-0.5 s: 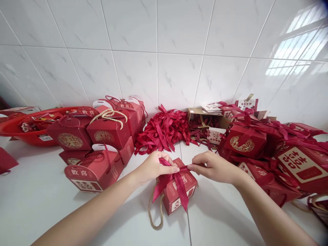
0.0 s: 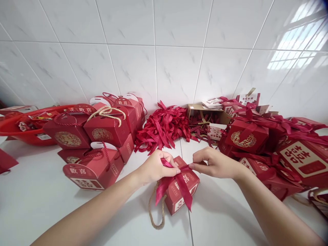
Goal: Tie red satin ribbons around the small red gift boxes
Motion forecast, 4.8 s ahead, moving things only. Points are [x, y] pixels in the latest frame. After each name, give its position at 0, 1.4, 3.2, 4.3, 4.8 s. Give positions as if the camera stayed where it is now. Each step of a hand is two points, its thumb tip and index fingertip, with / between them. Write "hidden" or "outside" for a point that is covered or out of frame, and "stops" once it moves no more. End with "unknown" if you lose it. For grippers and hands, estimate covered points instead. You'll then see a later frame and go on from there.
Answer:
small red gift box with tan rope handle: [179, 187] [183, 199] outside hidden hidden
red satin ribbon bow: [178, 174] [183, 183] outside hidden hidden
red gift box with double-happiness label: [304, 161] [304, 161] [304, 161] hidden outside
left hand: [182, 172]/[171, 171] [183, 162]/[171, 174] [160, 147]/[162, 149] [160, 145]/[162, 147] [160, 146]/[161, 146]
right hand: [191, 166]/[207, 169] [187, 183]/[187, 185] outside unknown

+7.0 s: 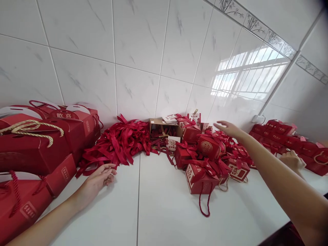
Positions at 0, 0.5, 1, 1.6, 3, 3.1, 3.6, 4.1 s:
red gift box with round gold emblem: [209, 148] [230, 161] [267, 184] stops
red gift box with red cord handle: [201, 179] [201, 179] [201, 179] [199, 179] [194, 171] [194, 170] [206, 171] [211, 173]
left hand: [113, 169]/[114, 166] [112, 170]/[114, 168] [112, 172]/[115, 168] [113, 179]/[117, 171] [115, 180]/[118, 174] [115, 180]/[118, 174] [115, 180]/[117, 174] [115, 181]/[116, 176]

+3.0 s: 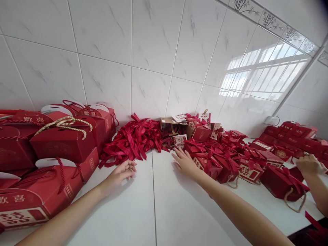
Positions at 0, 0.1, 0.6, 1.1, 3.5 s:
red gift box with red cord handle: [207, 167] [206, 167] [217, 169] [221, 171] [221, 171]
small red gift box with gold rope handle: [64, 141] [64, 141] [64, 141] [64, 141] [125, 153]
left hand: [134, 171]/[136, 166] [134, 171]/[136, 166] [134, 171]/[135, 166] [135, 171]/[135, 168] [123, 168]/[115, 128]
right hand: [174, 162]/[170, 154] [173, 157]/[173, 147] [190, 150]/[189, 147] [177, 158]/[178, 154] [167, 139]/[158, 135]

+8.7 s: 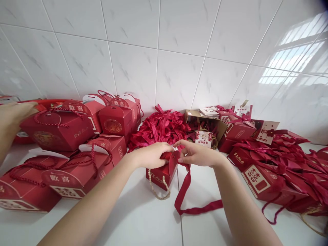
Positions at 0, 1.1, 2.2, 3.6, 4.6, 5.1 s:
small red gift box with gold rope handle: [163, 170] [165, 174] [167, 170] [169, 180] [171, 184] [183, 194]
long red satin ribbon: [184, 186] [184, 188] [207, 149] [175, 164] [181, 174] [181, 172]
left hand: [165, 161]/[176, 157] [173, 160]/[175, 161] [160, 152]/[159, 154] [149, 137]/[148, 141] [170, 169]/[161, 168] [170, 172]/[162, 185]
right hand: [179, 161]/[173, 151] [175, 159]/[173, 153] [273, 118]/[274, 118] [166, 151]/[170, 160] [185, 174]/[191, 184] [192, 171]/[199, 172]

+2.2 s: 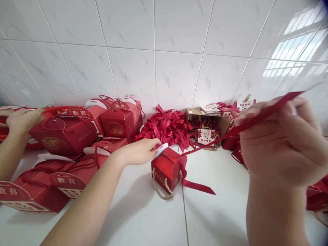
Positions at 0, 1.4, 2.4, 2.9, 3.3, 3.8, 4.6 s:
small red gift box with gold rope handle: [168, 169] [170, 179] [172, 183] [184, 193] [184, 191] [185, 187] [191, 192]
long red satin ribbon: [205, 146] [176, 163] [183, 173] [183, 171] [187, 176] [185, 178] [189, 174]
left hand: [160, 152]/[160, 153] [149, 137]/[148, 142] [172, 168]/[163, 168] [171, 171]/[164, 184] [169, 176]/[155, 184] [171, 177]/[158, 183] [155, 169]/[143, 178]
right hand: [271, 110]/[270, 110] [167, 151]/[172, 159] [186, 173]/[193, 182] [194, 169]/[201, 171] [207, 163]/[214, 173] [197, 171]/[208, 184] [228, 168]/[235, 183]

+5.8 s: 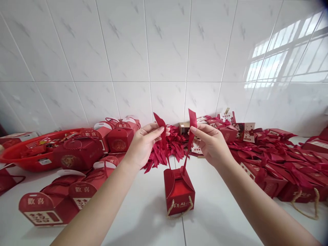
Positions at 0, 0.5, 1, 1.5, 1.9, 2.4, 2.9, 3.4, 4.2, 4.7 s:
long red satin ribbon: [177, 166] [177, 142] [172, 154] [177, 174] [178, 180] [179, 180] [179, 179] [186, 170] [179, 176] [175, 176]
left hand: [164, 128]/[165, 127] [178, 137]/[171, 132] [172, 144]/[172, 139] [141, 162]/[146, 156] [133, 180]/[144, 181] [172, 176]/[166, 183] [166, 177]/[159, 186] [182, 173]/[180, 174] [170, 174]/[163, 178] [163, 177]/[161, 174]
right hand: [192, 129]/[193, 129] [182, 140]/[179, 138] [185, 152]/[175, 152] [214, 169]/[217, 176] [220, 178]/[220, 177] [186, 176]/[195, 185] [197, 175]/[204, 183] [196, 170]/[198, 176] [182, 173]/[181, 179] [180, 173]/[179, 176]

